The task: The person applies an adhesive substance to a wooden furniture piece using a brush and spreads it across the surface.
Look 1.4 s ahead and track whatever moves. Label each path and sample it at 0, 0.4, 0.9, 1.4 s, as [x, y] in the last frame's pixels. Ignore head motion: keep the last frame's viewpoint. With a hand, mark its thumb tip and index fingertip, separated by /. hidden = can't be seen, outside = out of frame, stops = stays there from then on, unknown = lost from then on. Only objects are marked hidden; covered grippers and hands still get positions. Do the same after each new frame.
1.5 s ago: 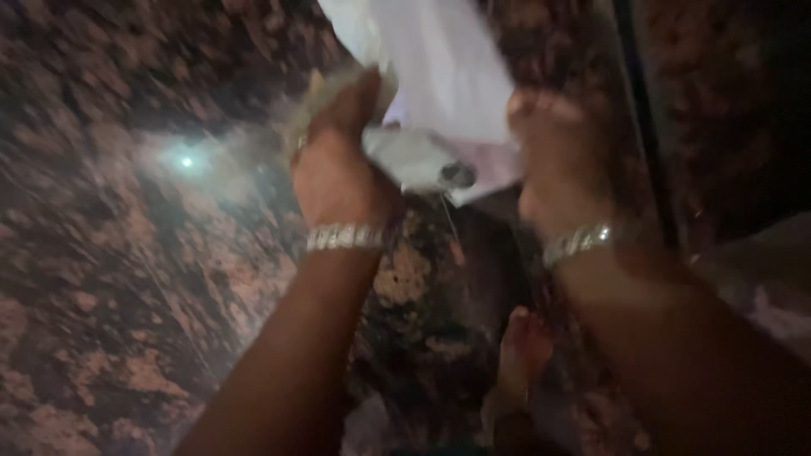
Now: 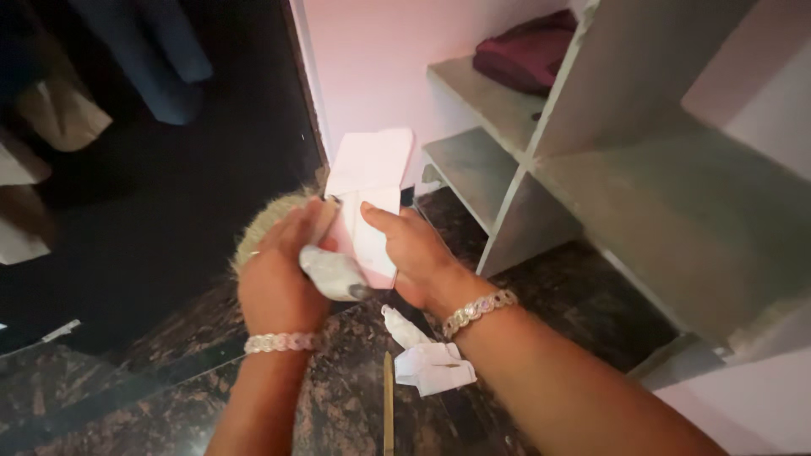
grass broom with white-wrapped handle: [319, 266] [215, 276] [221, 266] outside
folded pale pink paper: [367, 200] [362, 195] [320, 143] outside
left hand: [328, 237]/[316, 201] [242, 236]/[183, 172] [218, 312]/[171, 188] outside
right hand: [364, 206]/[340, 210] [387, 154]/[347, 156] [330, 184]/[294, 151] outside

